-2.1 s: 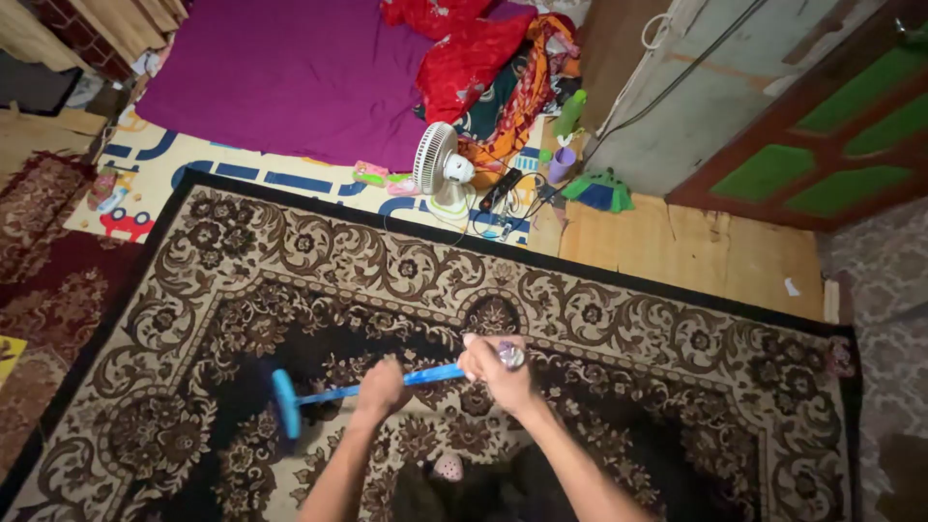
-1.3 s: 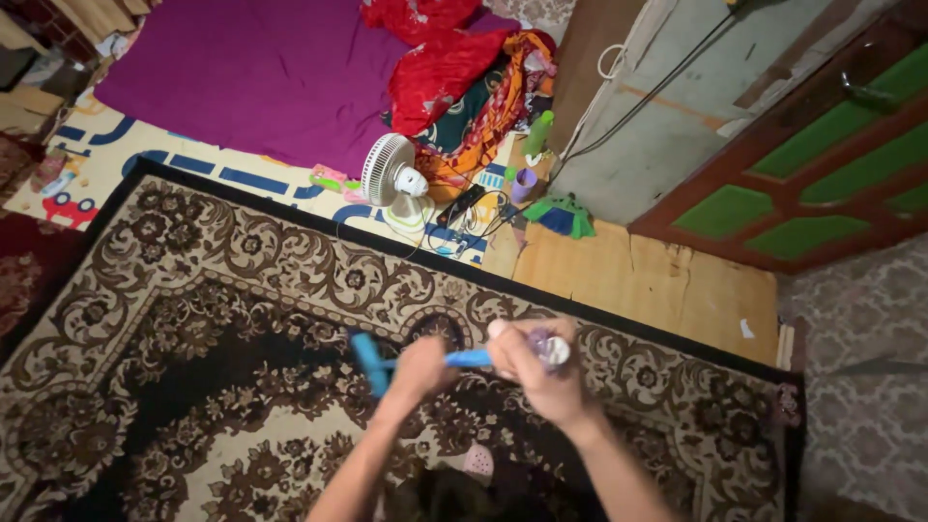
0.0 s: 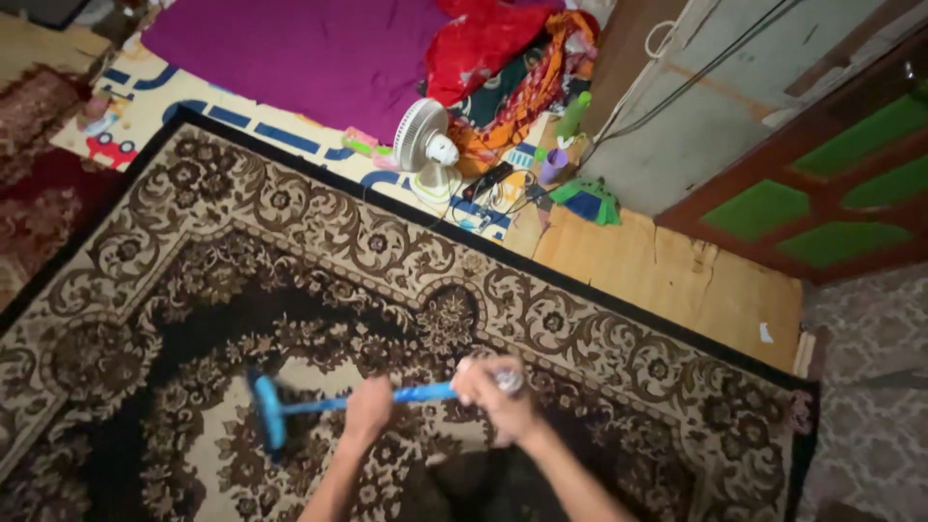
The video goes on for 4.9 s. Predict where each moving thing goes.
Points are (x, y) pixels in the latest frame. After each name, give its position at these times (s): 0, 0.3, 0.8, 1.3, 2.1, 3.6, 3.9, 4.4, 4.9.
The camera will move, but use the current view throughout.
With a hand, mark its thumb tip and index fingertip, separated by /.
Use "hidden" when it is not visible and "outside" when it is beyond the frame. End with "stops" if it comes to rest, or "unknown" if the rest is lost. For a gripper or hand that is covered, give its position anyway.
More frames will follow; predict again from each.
blue long-handled broom: (394, 396) (425, 391) (589, 300) (539, 327) (614, 288) (465, 385) (474, 381) (329, 453) (300, 351)
left hand: (385, 393)/(386, 396) (409, 393)/(407, 391) (578, 308)/(567, 308) (513, 335)/(502, 338) (584, 300)/(568, 296) (444, 380)/(441, 383) (477, 379)/(463, 370) (349, 424)/(342, 435) (342, 349)/(343, 344)
right hand: (466, 368)/(475, 402) (471, 359)/(485, 391) (619, 292)/(646, 312) (643, 255)/(658, 286) (729, 217)/(744, 256) (547, 336)/(562, 369) (511, 365)/(529, 402) (384, 430)/(409, 457) (245, 332)/(279, 355)

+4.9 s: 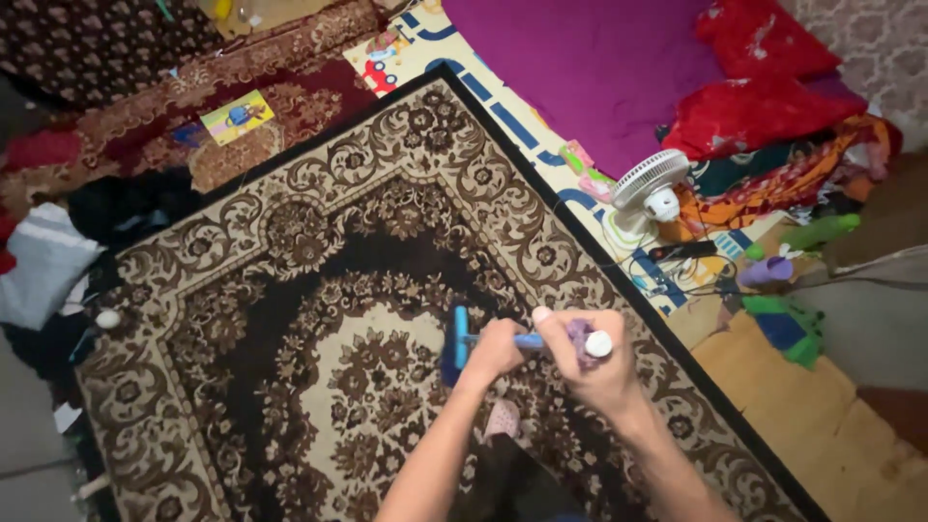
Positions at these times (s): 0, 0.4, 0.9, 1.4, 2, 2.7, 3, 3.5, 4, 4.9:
blue long-handled broom: (521, 341) (476, 275) (401, 249) (393, 224) (341, 264) (393, 340) (339, 369) (362, 459) (224, 465) outside
left hand: (527, 351)/(528, 346) (483, 296)/(486, 288) (413, 272)/(412, 271) (417, 259)/(425, 259) (365, 286)/(361, 281) (427, 354)/(427, 348) (354, 375)/(350, 370) (408, 464)/(410, 450) (257, 452)/(258, 446) outside/(317, 507)
right hand: (541, 318)/(551, 353) (528, 224)/(527, 267) (418, 224)/(415, 249) (366, 183)/(357, 212) (343, 244)/(331, 269) (384, 364)/(381, 399) (377, 390)/(366, 423) (271, 504)/outside outside outside

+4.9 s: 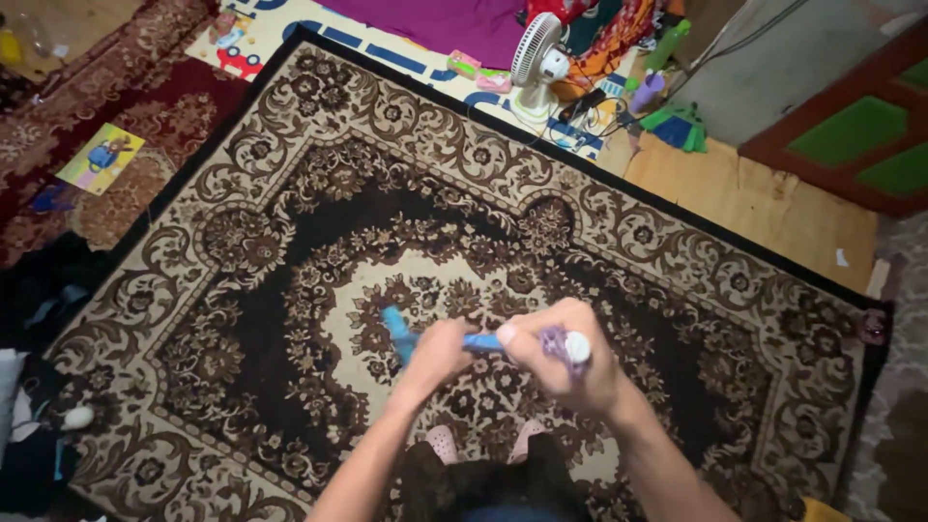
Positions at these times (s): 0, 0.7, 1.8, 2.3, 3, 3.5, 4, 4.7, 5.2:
blue long-handled broom: (471, 342) (441, 377) (601, 347) (610, 403) (737, 472) (753, 515) outside outside outside
left hand: (468, 353)/(477, 335) (462, 379)/(461, 376) (592, 353)/(585, 344) (576, 405)/(569, 394) (691, 421)/(678, 424) (675, 491)/(668, 491) (903, 464)/(885, 451) outside/(755, 516) outside
right hand: (508, 338)/(531, 372) (437, 382)/(435, 405) (659, 351)/(691, 382) (730, 381)/(734, 411) outside outside outside outside outside

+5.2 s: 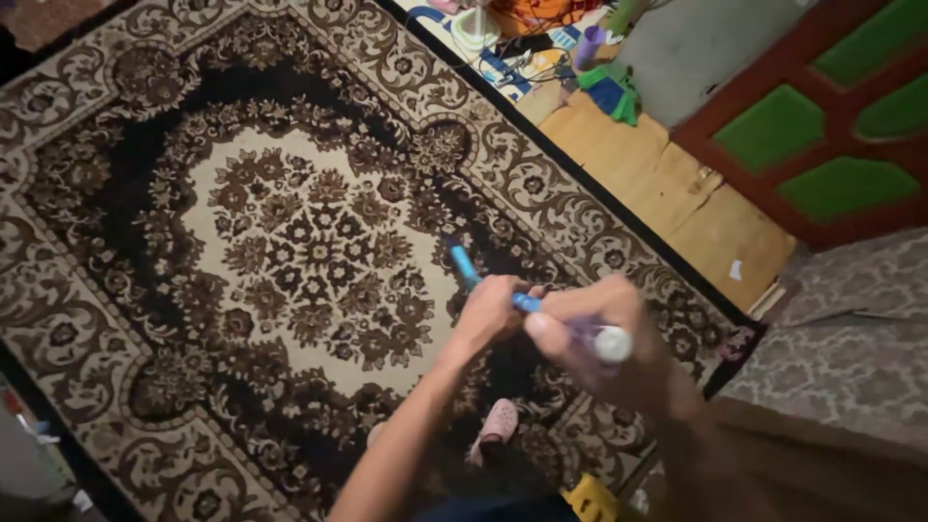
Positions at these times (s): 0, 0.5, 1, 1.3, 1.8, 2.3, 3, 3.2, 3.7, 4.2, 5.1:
blue long-handled broom: (521, 300) (410, 440) (490, 433) (433, 485) (461, 482) outside outside outside outside outside (489, 436)
left hand: (542, 293)/(531, 300) (413, 423)/(399, 433) (487, 393)/(485, 390) (435, 455)/(428, 447) (460, 432)/(463, 429) (387, 510)/(386, 500) outside outside outside outside (499, 399)/(492, 384)
right hand: (532, 319)/(571, 350) (477, 435)/(483, 453) (534, 461)/(550, 485) (507, 466)/(515, 502) outside outside outside outside outside outside (490, 476)/(528, 505)

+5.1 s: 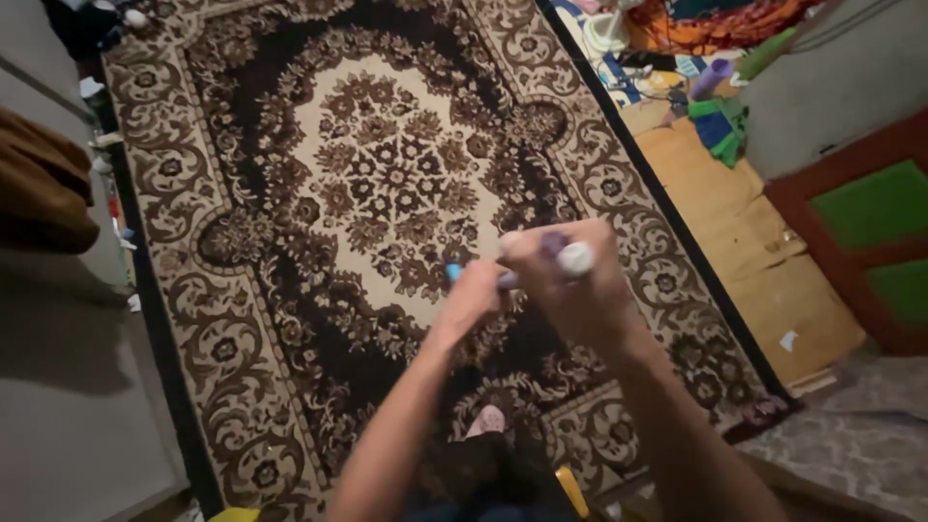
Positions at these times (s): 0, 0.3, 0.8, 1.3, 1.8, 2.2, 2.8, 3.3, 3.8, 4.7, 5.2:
blue long-handled broom: (506, 280) (428, 321) (512, 292) (435, 362) (644, 328) (554, 359) (714, 331) (705, 355) (873, 336) (843, 334) (786, 343)
left hand: (519, 288)/(517, 277) (428, 334)/(422, 328) (528, 309)/(529, 298) (427, 373)/(421, 368) (634, 331)/(629, 325) (524, 369)/(523, 360) (695, 339)/(684, 334) (652, 358)/(650, 354) (800, 339)/(795, 336) (777, 337)/(776, 334) (709, 346)/(698, 342)
right hand: (515, 234)/(534, 284) (500, 278)/(516, 312) (477, 285)/(497, 312) (511, 340)/(514, 372) (683, 344)/(708, 373) (672, 340)/(676, 376) (781, 348)/(799, 375) (870, 339)/(867, 371) outside outside outside

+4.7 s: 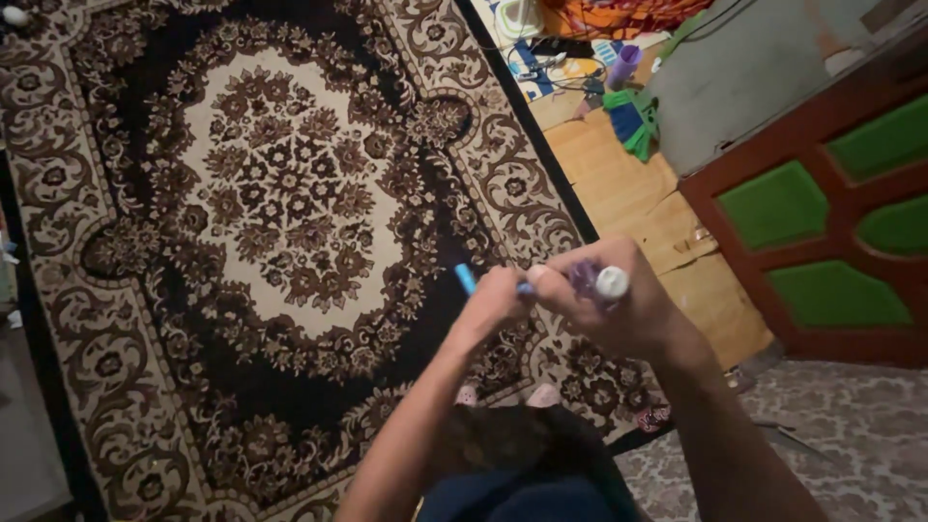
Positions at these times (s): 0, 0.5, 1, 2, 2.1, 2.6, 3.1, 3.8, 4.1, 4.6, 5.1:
blue long-handled broom: (525, 289) (519, 305) (770, 239) (664, 187) (675, 180) (611, 190) (810, 132) (647, 148) (669, 107) (423, 95) outside
left hand: (526, 301)/(529, 299) (499, 316)/(491, 313) (719, 256)/(719, 245) (624, 218)/(624, 212) (628, 209)/(629, 203) (577, 211)/(567, 211) (752, 185)/(743, 181) (612, 186)/(605, 181) (626, 141)/(622, 138) (429, 144)/(431, 135) (432, 53)/(432, 44)
right hand: (538, 277)/(563, 314) (613, 260)/(619, 292) (857, 244)/(856, 263) (708, 153)/(733, 174) (725, 142)/(750, 167) (749, 123)/(754, 158) (926, 59)/outside (746, 77)/(753, 108) (669, 26)/(673, 54) outside/(473, 31) outside

